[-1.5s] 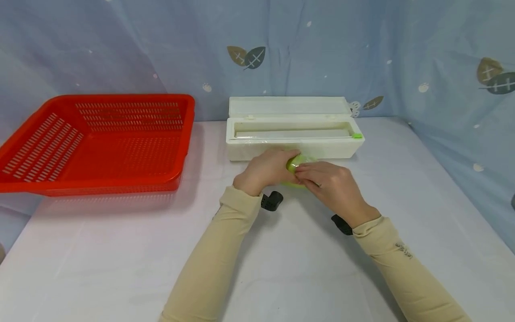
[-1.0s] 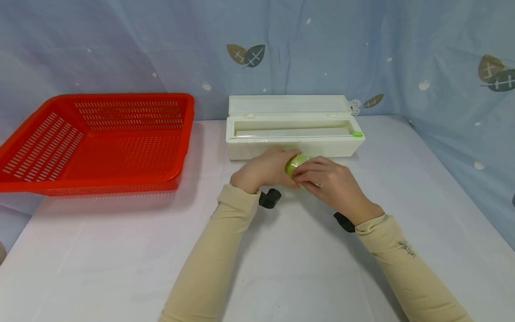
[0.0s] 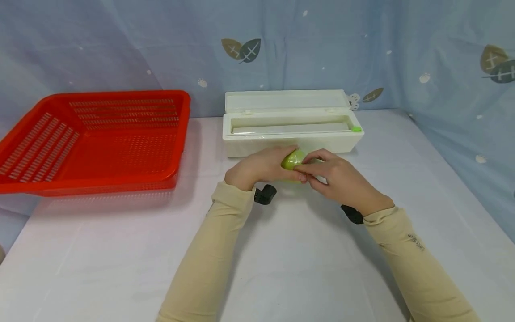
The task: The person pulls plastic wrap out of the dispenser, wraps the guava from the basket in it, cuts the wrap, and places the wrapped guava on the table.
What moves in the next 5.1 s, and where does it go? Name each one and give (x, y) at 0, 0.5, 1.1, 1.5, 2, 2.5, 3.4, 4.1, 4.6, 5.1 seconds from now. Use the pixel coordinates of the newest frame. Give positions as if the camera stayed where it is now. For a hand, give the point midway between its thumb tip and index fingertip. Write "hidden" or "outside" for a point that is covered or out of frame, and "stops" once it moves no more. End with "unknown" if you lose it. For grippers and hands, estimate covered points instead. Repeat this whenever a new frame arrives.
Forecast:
right hand: (301, 176) (314, 153) (308, 162) (307, 155) (312, 157) (299, 158) (300, 163) stops

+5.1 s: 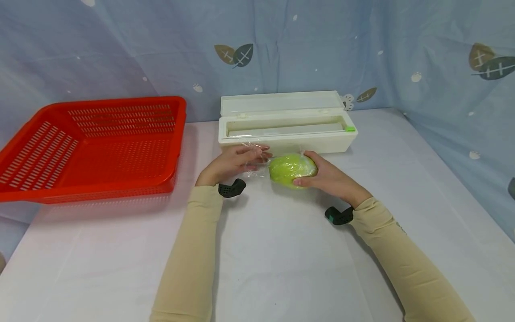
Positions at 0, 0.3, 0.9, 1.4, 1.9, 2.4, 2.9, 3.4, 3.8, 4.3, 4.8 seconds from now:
left hand: (262, 152) (265, 151) (278, 147) (289, 154) (294, 157) (290, 164) (286, 161) (287, 165) (287, 158) (277, 175) (275, 168)
right hand: (297, 166) (297, 166) (299, 163) (298, 160) (302, 155) stops

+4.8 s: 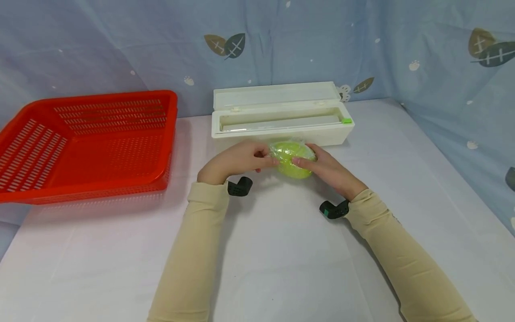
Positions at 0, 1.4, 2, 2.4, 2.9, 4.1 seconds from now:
left hand: (269, 164) (289, 161) (292, 160) (292, 162) (289, 163) (285, 157)
right hand: (296, 151) (289, 154) (288, 153) (287, 151) (285, 149) (292, 157)

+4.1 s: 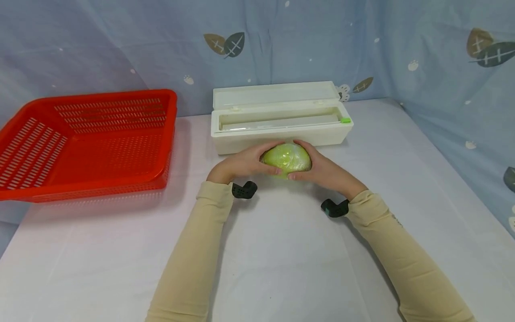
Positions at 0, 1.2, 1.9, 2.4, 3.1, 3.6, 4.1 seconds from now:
left hand: (284, 156) (273, 158) (266, 158) (261, 159) (265, 173) (266, 173) unknown

